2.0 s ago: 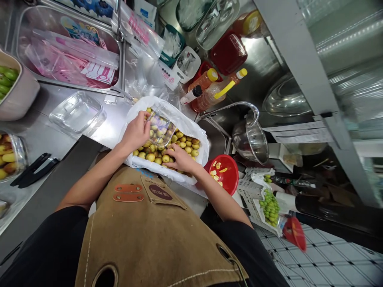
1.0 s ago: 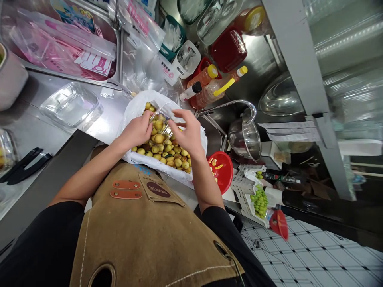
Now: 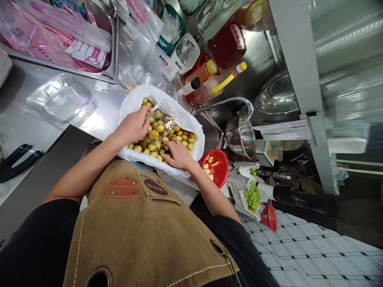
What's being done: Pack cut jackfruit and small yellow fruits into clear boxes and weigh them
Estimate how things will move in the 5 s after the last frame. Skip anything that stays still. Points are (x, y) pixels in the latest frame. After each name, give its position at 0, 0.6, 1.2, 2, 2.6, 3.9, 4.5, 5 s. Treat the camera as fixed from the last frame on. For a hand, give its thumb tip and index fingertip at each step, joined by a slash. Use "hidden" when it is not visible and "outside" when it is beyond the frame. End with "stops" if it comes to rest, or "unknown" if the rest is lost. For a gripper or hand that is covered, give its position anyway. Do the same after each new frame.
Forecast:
clear plastic box: (160, 123) (159, 123) (161, 124) (162, 124) (160, 127) (165, 124) (167, 124) (167, 126)
small yellow fruit: hidden hidden hidden (177, 145) (181, 115) hidden hidden hidden
left hand: (149, 121)/(152, 113) (149, 121)/(153, 113) (149, 122)/(153, 113) (150, 122)/(154, 114) (151, 121)/(153, 116) (154, 120)/(157, 114) (155, 120)/(158, 115) (157, 122)/(160, 117)
right hand: (161, 155)/(163, 146) (162, 161)/(160, 149) (167, 174)/(161, 155) (170, 158)/(170, 147) (170, 118)/(174, 111) (154, 158)/(156, 144) (162, 159)/(161, 150) (171, 153)/(171, 152)

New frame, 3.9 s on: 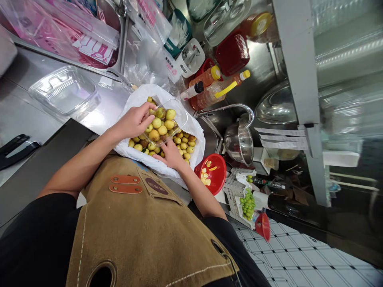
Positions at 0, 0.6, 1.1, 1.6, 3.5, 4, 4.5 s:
clear plastic box: (164, 122) (166, 122) (166, 125) (163, 125) outside outside (153, 276)
right hand: (151, 157)/(153, 143) (160, 158)/(159, 149) (169, 152)/(169, 151) (177, 120)/(178, 111) outside outside (138, 281)/(141, 276)

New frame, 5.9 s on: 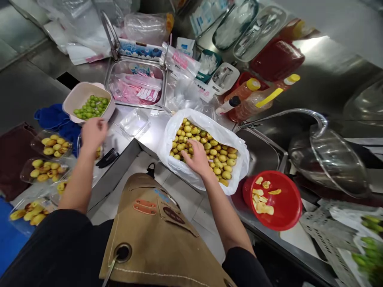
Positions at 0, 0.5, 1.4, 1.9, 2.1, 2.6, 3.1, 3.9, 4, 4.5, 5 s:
clear plastic box: (135, 123) (132, 119) (131, 114) (150, 121) (162, 122) (161, 125) (173, 128) stops
left hand: (103, 122)/(104, 123) (123, 118)/(126, 116) (122, 108)/(121, 109) (152, 112)/(144, 117) (154, 115)/(146, 119) (152, 118)/(147, 118) (165, 124)/(162, 113) (165, 124)/(163, 115) (164, 125)/(163, 116) (164, 126)/(164, 119) (163, 126)/(161, 121)
right hand: (182, 152)/(186, 143) (173, 141)/(178, 124) (167, 144)/(163, 131) (172, 129)/(171, 125) (170, 129)/(170, 125) (177, 123)/(179, 120) (172, 134)/(172, 123) (176, 153)/(181, 145) (176, 153)/(180, 146) (176, 154)/(175, 145) (178, 159)/(175, 152)

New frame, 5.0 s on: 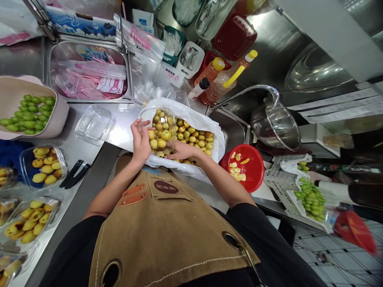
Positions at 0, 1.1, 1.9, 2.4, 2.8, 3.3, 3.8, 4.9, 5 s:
clear plastic box: (157, 130) (162, 134) (165, 134) (167, 135) (165, 133) (165, 135) stops
left hand: (144, 127)/(142, 121) (151, 126)/(147, 122) (163, 132)/(149, 120) (163, 131)/(150, 120) (167, 136)/(150, 119) (168, 139)/(153, 122) unknown
right hand: (164, 158)/(160, 151) (204, 118)/(199, 122) (186, 150)/(185, 147) (181, 156)/(182, 154) (182, 159)/(181, 156) (184, 145)/(186, 142) (166, 131)/(163, 121) (197, 147)/(194, 144) (184, 152)/(183, 145)

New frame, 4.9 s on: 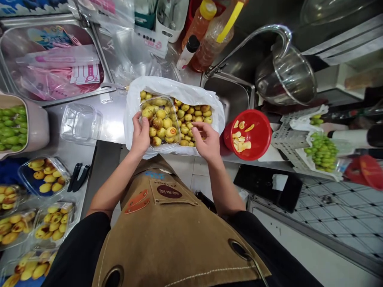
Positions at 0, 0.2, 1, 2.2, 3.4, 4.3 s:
clear plastic box: (159, 121) (158, 120) (158, 122) (160, 121) (169, 125) (171, 128)
left hand: (143, 116)/(143, 111) (143, 116)/(143, 110) (145, 116)/(142, 111) (158, 120)/(146, 109) (165, 127)/(154, 111) (167, 129)/(158, 114)
right hand: (191, 127)/(189, 124) (177, 135)/(176, 128) (199, 117)/(201, 113) (164, 139)/(164, 128) (168, 131)/(164, 118) (168, 134)/(166, 122)

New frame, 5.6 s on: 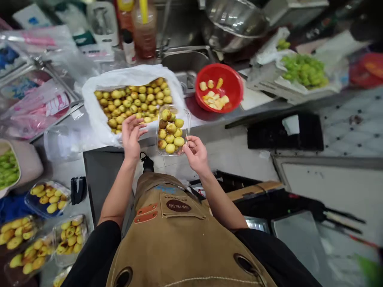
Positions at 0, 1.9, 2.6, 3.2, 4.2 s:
clear plastic box: (173, 130) hidden (162, 280) outside outside
small yellow fruit: hidden hidden hidden (114, 281) (111, 251)
left hand: (137, 126)/(135, 122) (207, 224)/(200, 219) (161, 236)/(156, 236) (115, 286)/(115, 284) (99, 258)/(109, 239)

